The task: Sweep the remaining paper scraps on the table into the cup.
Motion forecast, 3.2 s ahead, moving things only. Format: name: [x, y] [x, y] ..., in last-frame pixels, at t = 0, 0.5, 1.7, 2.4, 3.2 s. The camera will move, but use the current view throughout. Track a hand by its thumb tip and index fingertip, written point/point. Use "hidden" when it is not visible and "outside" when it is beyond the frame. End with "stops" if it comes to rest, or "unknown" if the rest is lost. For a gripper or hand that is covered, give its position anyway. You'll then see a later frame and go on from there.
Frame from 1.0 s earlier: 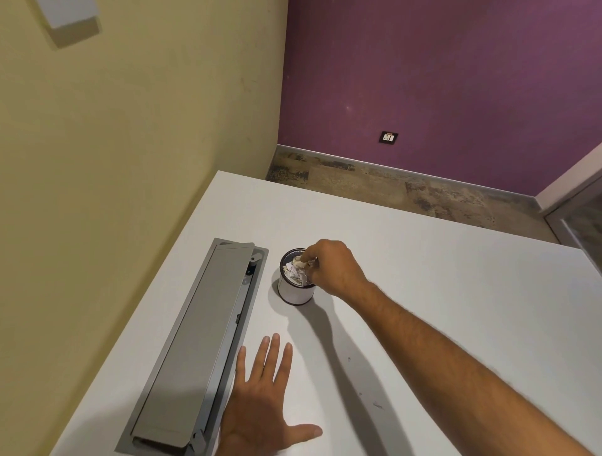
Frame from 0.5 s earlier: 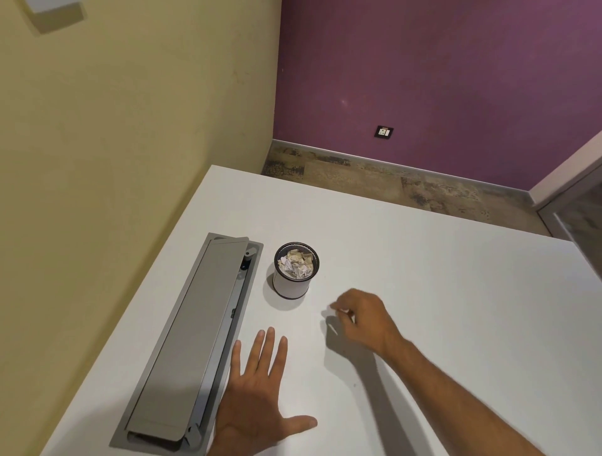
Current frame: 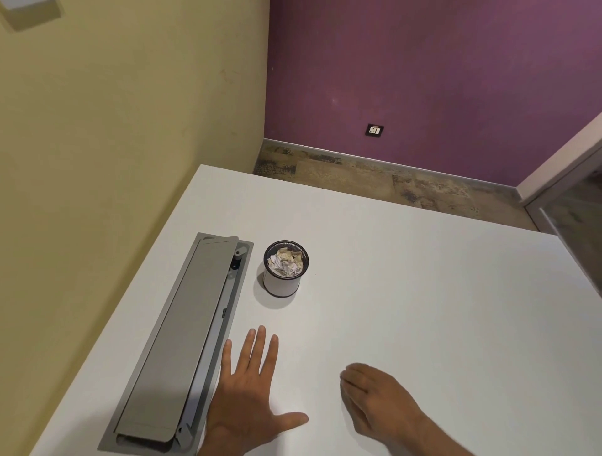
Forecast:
tiny white paper scraps: [352, 385] [352, 385] [354, 371] [318, 314] [279, 255]
right hand: [347, 392]/[347, 392] [365, 407]/[363, 373] [355, 388]/[352, 369] [355, 339]/[350, 338] [297, 263]/[285, 250]

